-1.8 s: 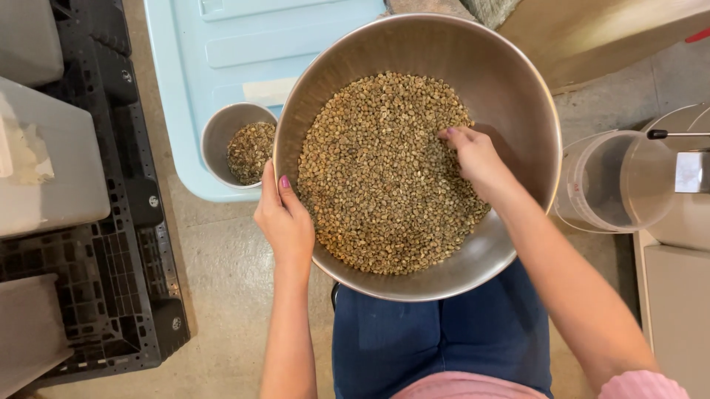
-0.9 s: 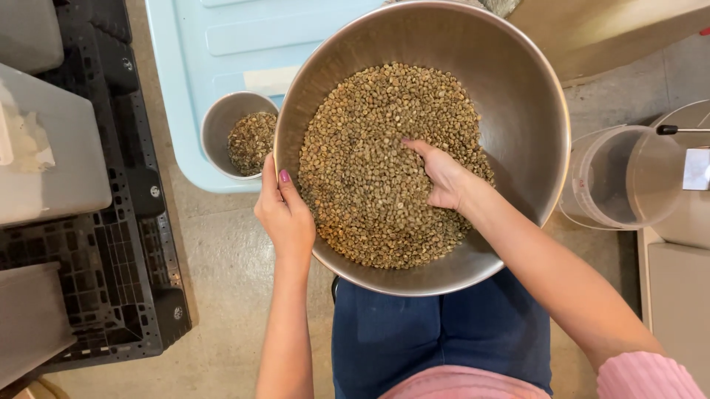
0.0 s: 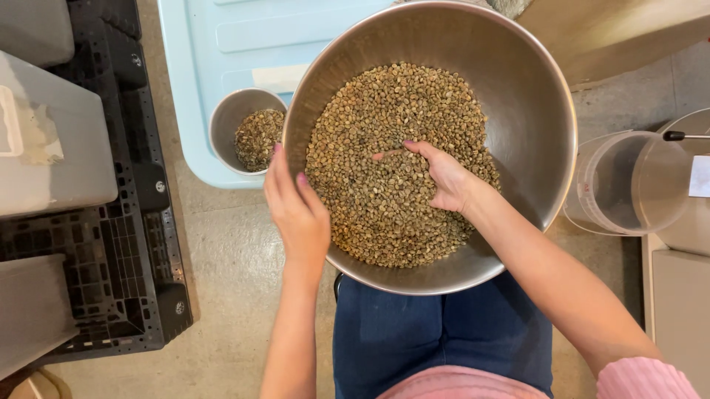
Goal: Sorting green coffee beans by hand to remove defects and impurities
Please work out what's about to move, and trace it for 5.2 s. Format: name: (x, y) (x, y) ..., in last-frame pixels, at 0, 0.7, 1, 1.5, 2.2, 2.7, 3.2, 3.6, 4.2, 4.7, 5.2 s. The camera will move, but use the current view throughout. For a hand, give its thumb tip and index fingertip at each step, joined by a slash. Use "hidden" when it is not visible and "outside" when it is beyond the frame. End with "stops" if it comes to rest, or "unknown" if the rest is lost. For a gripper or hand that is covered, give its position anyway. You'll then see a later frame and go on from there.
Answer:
left hand: (295, 174)/(280, 144) (382, 204)/(375, 195) (379, 203)/(373, 195) (361, 173)/(317, 148) (350, 123)/(345, 132) (354, 134)/(349, 142) (370, 134)/(380, 124) (374, 170)/(344, 149) (353, 139)/(354, 147) (362, 145)/(356, 159) (362, 153)/(377, 145)
right hand: (393, 136)/(398, 152) (404, 140)/(374, 154) (393, 145)/(370, 154) (468, 88)/(459, 86) (425, 119)/(435, 124) (417, 125)/(419, 125) (415, 146)/(412, 134) (457, 167)/(463, 153) (414, 146)/(426, 145) (426, 145)/(433, 149) (429, 148)/(421, 139)

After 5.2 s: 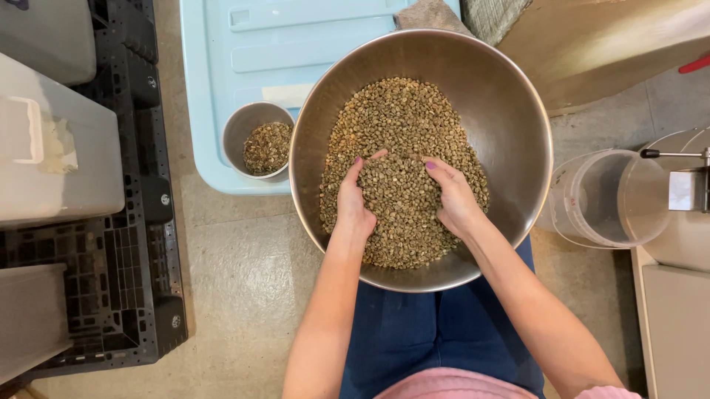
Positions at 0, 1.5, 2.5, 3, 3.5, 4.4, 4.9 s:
left hand: (362, 159)/(376, 153) (360, 157)/(386, 152) (341, 179)/(327, 158) (324, 183)/(317, 164) (324, 182)/(315, 159) (341, 175)/(335, 153) (357, 176)/(349, 155)
right hand: (422, 156)/(416, 150) (402, 156)/(398, 156) (312, 158)/(306, 157) (288, 114)/(272, 95) (386, 248)/(369, 241) (445, 169)/(435, 157) (458, 220)/(474, 199)

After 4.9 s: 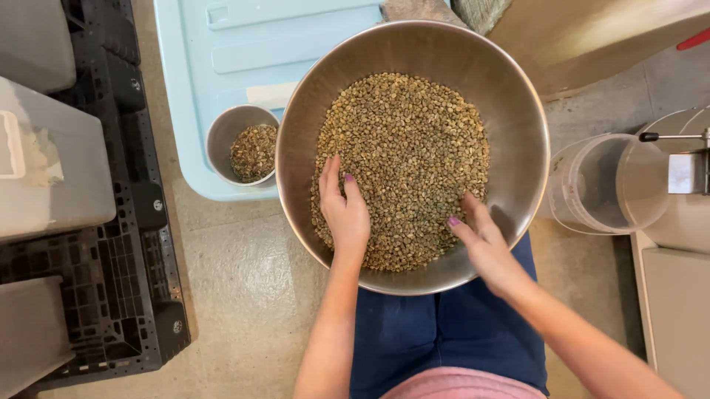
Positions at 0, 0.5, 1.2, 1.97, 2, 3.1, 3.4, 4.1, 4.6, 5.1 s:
left hand: (345, 177)/(336, 155) (358, 171)/(333, 158) (341, 145)/(343, 153) (343, 168)/(362, 159) (343, 168)/(365, 155) (344, 168)/(369, 155) (341, 166)/(367, 152) (325, 173)/(322, 150) (313, 175)/(315, 152) (324, 175)/(324, 155)
right hand: (450, 217)/(467, 194) (398, 175)/(422, 179) (384, 156)/(406, 159) (412, 163)/(403, 153) (411, 166)/(403, 154) (416, 180)/(410, 171) (416, 174)/(410, 164) (435, 190)/(427, 171) (434, 197)/(424, 181) (443, 198)/(434, 183)

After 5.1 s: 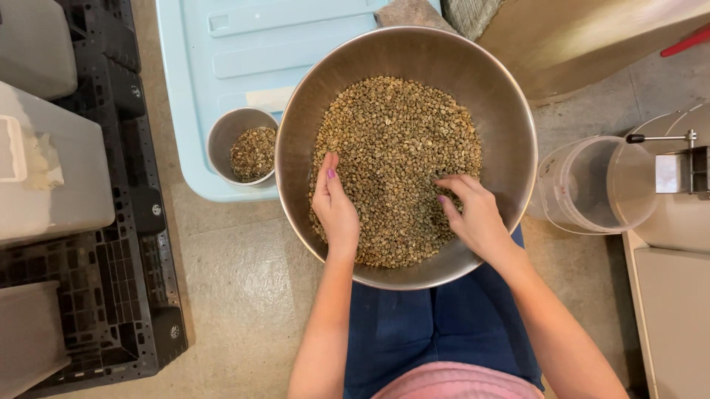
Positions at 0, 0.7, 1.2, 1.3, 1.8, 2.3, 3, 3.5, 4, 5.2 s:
left hand: (328, 172)/(328, 153) (330, 172)/(330, 155) (333, 160)/(328, 141) (337, 154)/(326, 139) (335, 155)/(324, 142) (326, 161)/(319, 148) (330, 159)/(319, 146) (338, 137)/(331, 141) (340, 141)/(337, 155) (344, 149)/(352, 144)
right hand: (444, 195)/(434, 180) (436, 207)/(427, 197) (457, 167)/(474, 144) (452, 162)/(469, 140) (389, 157)/(403, 134) (365, 196)/(358, 183) (466, 125)/(470, 108) (414, 126)/(421, 128) (405, 132)/(409, 136) (404, 170)/(392, 157)

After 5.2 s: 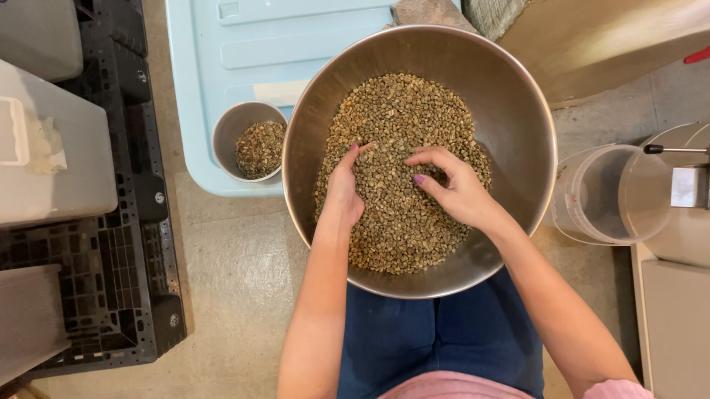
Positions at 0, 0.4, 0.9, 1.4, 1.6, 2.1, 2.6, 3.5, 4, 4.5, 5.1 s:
left hand: (357, 149)/(365, 143) (355, 155)/(364, 148) (356, 155)/(368, 146) (363, 152)/(368, 146) (365, 150)/(369, 144) (368, 153)/(377, 149) (359, 157)/(379, 151) (367, 151)/(383, 144) (339, 158)/(353, 149) (353, 159)/(358, 146) (343, 150)/(331, 128)
right hand: (419, 175)/(407, 161) (420, 200)/(409, 194) (418, 201)/(408, 188) (422, 199)/(411, 191) (421, 199)/(411, 191) (415, 191)/(410, 178) (381, 180)/(378, 172) (383, 171)/(382, 170) (306, 142)/(311, 143) (223, 135)/(221, 132) (463, 96)/(455, 85)

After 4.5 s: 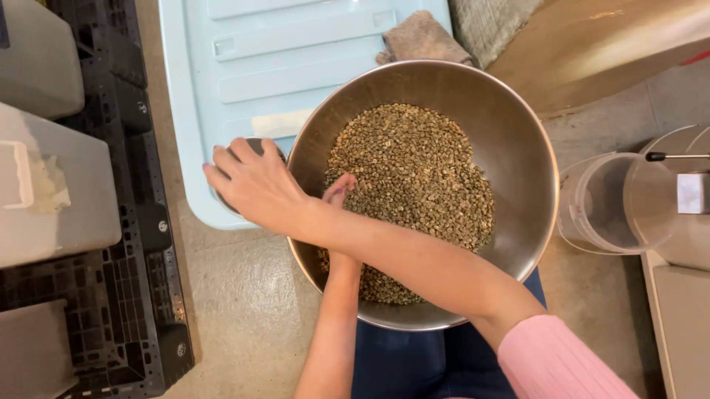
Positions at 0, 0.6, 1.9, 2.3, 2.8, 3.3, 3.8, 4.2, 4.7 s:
left hand: (350, 186)/(355, 172) (339, 180)/(327, 158) (354, 150)/(359, 145) (353, 157)/(376, 147) (348, 166)/(372, 156) (350, 161)/(375, 151) stops
right hand: (219, 174)/(216, 171) (457, 120)/(448, 108) (408, 145)/(403, 143) (417, 145)/(409, 145) (414, 143)/(415, 148) (410, 145)/(399, 155) (416, 151)/(392, 165) (420, 158)/(395, 167) (430, 194)/(419, 187)

